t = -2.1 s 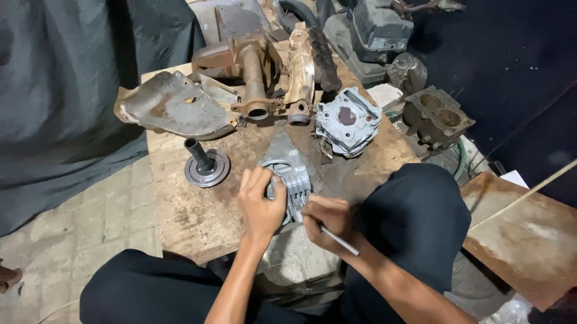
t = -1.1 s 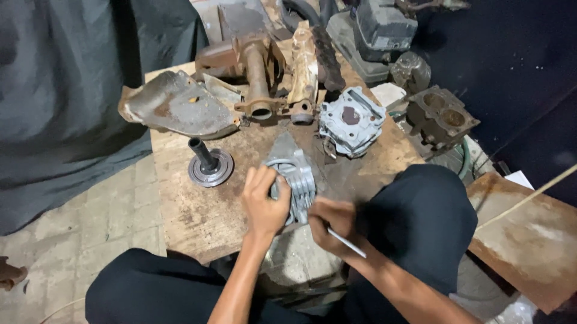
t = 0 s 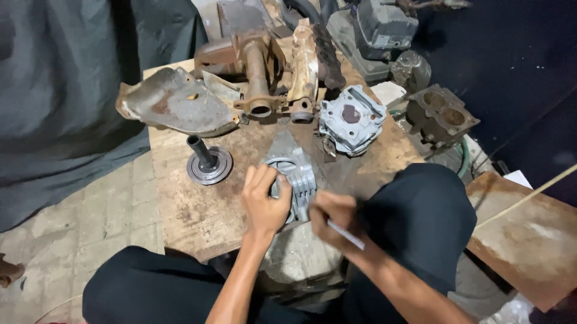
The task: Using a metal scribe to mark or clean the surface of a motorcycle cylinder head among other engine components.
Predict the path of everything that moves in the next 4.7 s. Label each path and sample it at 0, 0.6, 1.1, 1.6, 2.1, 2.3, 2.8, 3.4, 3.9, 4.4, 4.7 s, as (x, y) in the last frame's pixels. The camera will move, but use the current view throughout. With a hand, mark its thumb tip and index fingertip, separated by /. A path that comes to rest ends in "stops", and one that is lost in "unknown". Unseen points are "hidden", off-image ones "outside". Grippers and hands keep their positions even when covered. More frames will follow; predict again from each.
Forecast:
thin metal scribe: (338, 229) (339, 236) (410, 173) (378, 149) (351, 189) (339, 192) (336, 188) (345, 179) (344, 181) stops
left hand: (282, 173)/(280, 188) (284, 174)/(282, 187) (272, 179)/(275, 192) (269, 175)/(273, 187) (277, 159)/(278, 174) (277, 158)/(277, 175) (279, 158)/(276, 173) (275, 154)/(277, 171) stops
right hand: (312, 202)/(320, 220) (313, 203)/(316, 225) (398, 144)/(389, 139) (353, 134)/(348, 139) (327, 177)/(327, 193) (319, 172)/(321, 192) (316, 169)/(317, 189) (320, 169)/(318, 186) (320, 172)/(321, 188) (322, 168)/(319, 182) (322, 172)/(319, 185)

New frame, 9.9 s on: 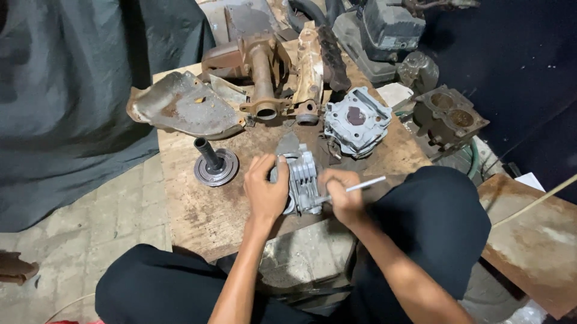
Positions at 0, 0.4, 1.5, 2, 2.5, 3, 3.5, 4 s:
grey finned cylinder head: (301, 182) (286, 187) (274, 185) stops
thin metal scribe: (350, 189) (382, 184) (379, 185) (393, 174) (354, 218) (326, 183) (318, 179) (322, 179)
left hand: (282, 157)/(280, 175) (255, 165)/(258, 186) (235, 165)/(246, 178) (243, 161)/(247, 172) (248, 157)/(252, 175) (249, 157)/(252, 175) (258, 160)/(255, 176) (259, 161)/(257, 177)
right hand: (326, 182)/(322, 195) (380, 166)/(368, 167) (374, 163)/(359, 170) (373, 166)/(362, 183) (318, 196)/(322, 212) (302, 175)/(300, 192) (298, 174)/(291, 188) (298, 180)/(295, 195)

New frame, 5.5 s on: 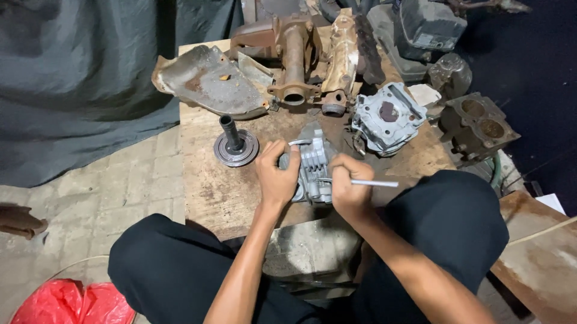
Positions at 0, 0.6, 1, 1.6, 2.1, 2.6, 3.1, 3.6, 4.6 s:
grey finned cylinder head: (311, 168) (311, 170) (312, 171) (309, 168) (309, 166) (321, 173) stops
thin metal scribe: (357, 182) (360, 184) (357, 186) (360, 190) (368, 177) (371, 183) (369, 191) (377, 185) (380, 194)
left hand: (294, 145)/(288, 165) (294, 146)/(287, 166) (297, 146)/(290, 166) (291, 144)/(285, 164) (284, 142)/(283, 162) (314, 148)/(303, 165) stops
right hand: (339, 165)/(333, 180) (339, 168)/(334, 185) (335, 169)/(332, 185) (333, 176)/(332, 197) (347, 157)/(339, 163) (343, 171)/(343, 165) (345, 171)/(340, 189) (347, 171)/(347, 190) (355, 170)/(349, 191)

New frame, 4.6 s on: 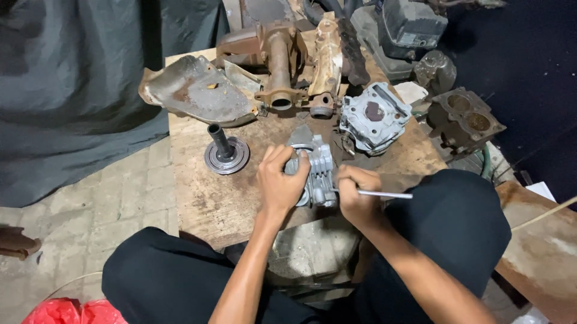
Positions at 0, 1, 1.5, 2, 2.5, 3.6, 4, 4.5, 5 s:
grey finned cylinder head: (314, 173) (312, 173) (313, 173) (313, 175) (313, 173) (311, 174) (300, 174) stops
thin metal scribe: (371, 193) (363, 196) (363, 193) (368, 191) (361, 196) (375, 205) (356, 209) (348, 218) (342, 235)
left hand: (303, 152)/(294, 169) (303, 148)/(294, 165) (304, 149)/(294, 167) (305, 149)/(294, 167) (305, 151)/(295, 167) (299, 146)/(290, 166) (278, 150)/(276, 172) stops
right hand: (345, 170)/(340, 191) (334, 177)/(333, 198) (339, 170)/(334, 190) (339, 178)/(336, 196) (338, 169)/(334, 191) (351, 185)/(339, 185) (319, 189)/(330, 183) (328, 182)/(325, 204) (333, 206)/(325, 219)

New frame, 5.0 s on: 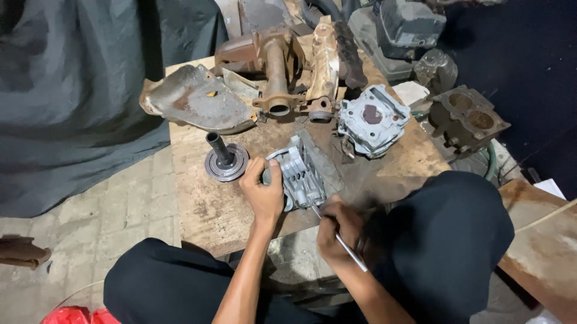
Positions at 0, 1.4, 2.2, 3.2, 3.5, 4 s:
thin metal scribe: (339, 238) (344, 235) (339, 235) (370, 224) (344, 192) (337, 173)
left hand: (272, 158)/(271, 179) (276, 161)/(273, 180) (277, 164)/(270, 175) (279, 158)/(272, 170) (275, 149)/(271, 174) (268, 144)/(265, 170)
right hand: (329, 209)/(322, 222) (334, 222)/(326, 220) (333, 221)/(324, 216) (346, 214)/(338, 211) (315, 181)/(314, 195) (317, 167)/(312, 178)

